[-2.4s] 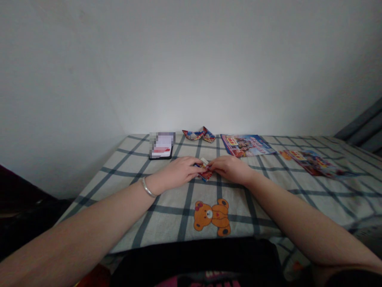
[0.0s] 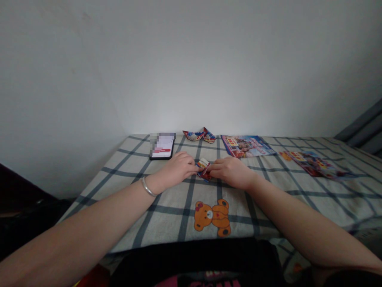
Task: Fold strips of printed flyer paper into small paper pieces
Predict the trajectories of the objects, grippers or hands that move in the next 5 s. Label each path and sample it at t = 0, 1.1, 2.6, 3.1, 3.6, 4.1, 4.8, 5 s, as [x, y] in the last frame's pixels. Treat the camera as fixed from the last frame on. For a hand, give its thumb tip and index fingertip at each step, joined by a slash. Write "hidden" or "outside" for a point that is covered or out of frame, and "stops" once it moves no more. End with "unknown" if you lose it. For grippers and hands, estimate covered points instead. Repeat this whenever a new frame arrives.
left hand: [196, 172]/[199, 171] [201, 175]/[204, 163] [193, 173]/[197, 173] [196, 177]/[200, 171] stops
right hand: [211, 176]/[210, 178] [205, 177]/[207, 167] [216, 169]/[220, 171] [215, 170]/[218, 169] [210, 177]/[206, 176] [209, 177]/[208, 176] [209, 176]/[204, 175] [210, 173]/[206, 173]

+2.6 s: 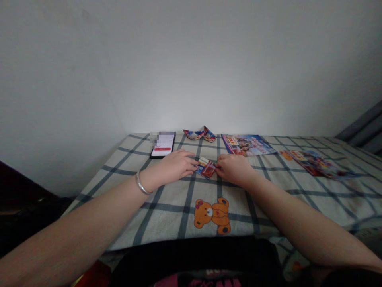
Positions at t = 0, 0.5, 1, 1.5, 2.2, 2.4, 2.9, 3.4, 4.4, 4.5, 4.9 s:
left hand: [193, 172]/[197, 172] [196, 175]/[200, 170] [196, 173]/[202, 169] [197, 173]/[204, 167] [198, 173]/[204, 167] [197, 173]/[203, 168] [200, 174]/[199, 171] [199, 174]/[195, 174] stops
right hand: [216, 168]/[220, 169] [215, 169]/[218, 168] [210, 176]/[206, 174] [209, 176]/[208, 174] [209, 175]/[204, 174] [210, 172]/[206, 172] [213, 174]/[208, 173] [209, 174]/[210, 175] [216, 170]/[219, 171] [216, 170]/[220, 171] [217, 169]/[224, 172]

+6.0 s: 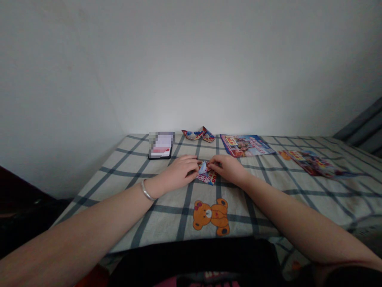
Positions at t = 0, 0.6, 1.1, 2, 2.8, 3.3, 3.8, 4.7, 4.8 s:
left hand: [199, 173]/[196, 176] [197, 170]/[201, 154] [197, 169]/[202, 160] [199, 169]/[204, 167] [199, 170]/[203, 167] [198, 173]/[204, 172] [198, 175]/[202, 172] [201, 183]/[204, 173] [200, 183]/[203, 173]
right hand: [209, 166]/[209, 169] [207, 164]/[208, 166] [206, 165]/[209, 166] [205, 171]/[205, 167] [207, 166]/[206, 166] [210, 166]/[207, 167] [210, 172]/[207, 173] [217, 172]/[214, 173] [217, 172]/[214, 173]

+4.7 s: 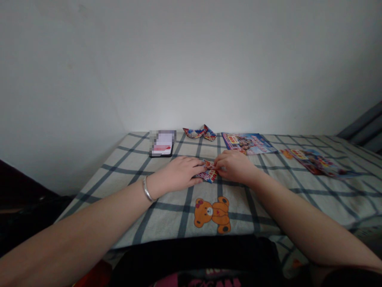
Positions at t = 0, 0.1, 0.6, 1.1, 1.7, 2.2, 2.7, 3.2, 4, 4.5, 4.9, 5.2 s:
left hand: [202, 181]/[205, 171] [202, 181]/[205, 171] [201, 181]/[205, 171] [198, 181]/[201, 172] [196, 179]/[197, 175] [199, 183]/[203, 174] [200, 181]/[203, 172] [202, 181]/[205, 171] [201, 182]/[207, 171] [201, 178]/[202, 173] [196, 173]/[197, 173] [197, 174]/[197, 173]

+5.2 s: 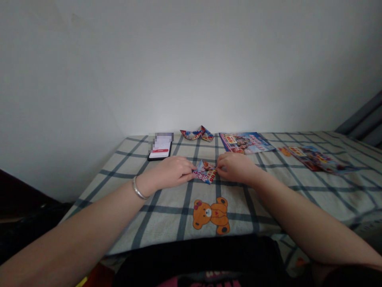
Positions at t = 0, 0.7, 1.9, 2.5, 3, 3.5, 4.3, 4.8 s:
colorful folded flyer paper: [205, 172] [202, 175] [204, 163] [199, 169] [200, 169] [203, 169] [206, 171] [205, 171]
left hand: [195, 176]/[195, 175] [197, 176]/[200, 164] [195, 164]/[196, 163] [190, 167]/[194, 170] [199, 181]/[198, 174] [198, 177]/[197, 175] [196, 178]/[195, 181] [197, 178]/[192, 179]
right hand: [218, 168]/[219, 172] [207, 172]/[205, 169] [210, 166]/[208, 166] [208, 176]/[205, 176] [207, 176]/[206, 175] [209, 175]/[206, 174] [216, 177]/[217, 177] [217, 175]/[218, 174]

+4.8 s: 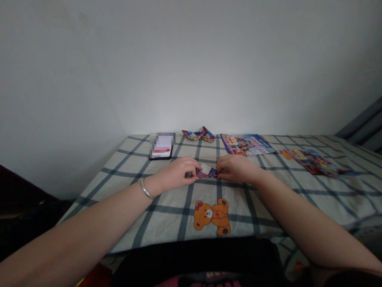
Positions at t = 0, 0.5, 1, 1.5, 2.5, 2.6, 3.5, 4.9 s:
left hand: [198, 178]/[193, 180] [197, 180]/[195, 180] [199, 181]/[196, 182] [198, 178]/[198, 180] [202, 178]/[205, 173] [203, 178]/[204, 174] [199, 177]/[201, 176] [196, 175]/[204, 173]
right hand: [218, 176]/[219, 175] [220, 177]/[222, 178] [214, 178]/[215, 178] [208, 174]/[212, 175] [207, 171]/[210, 172] [207, 171]/[210, 171] [207, 171]/[206, 167] [207, 175]/[205, 166]

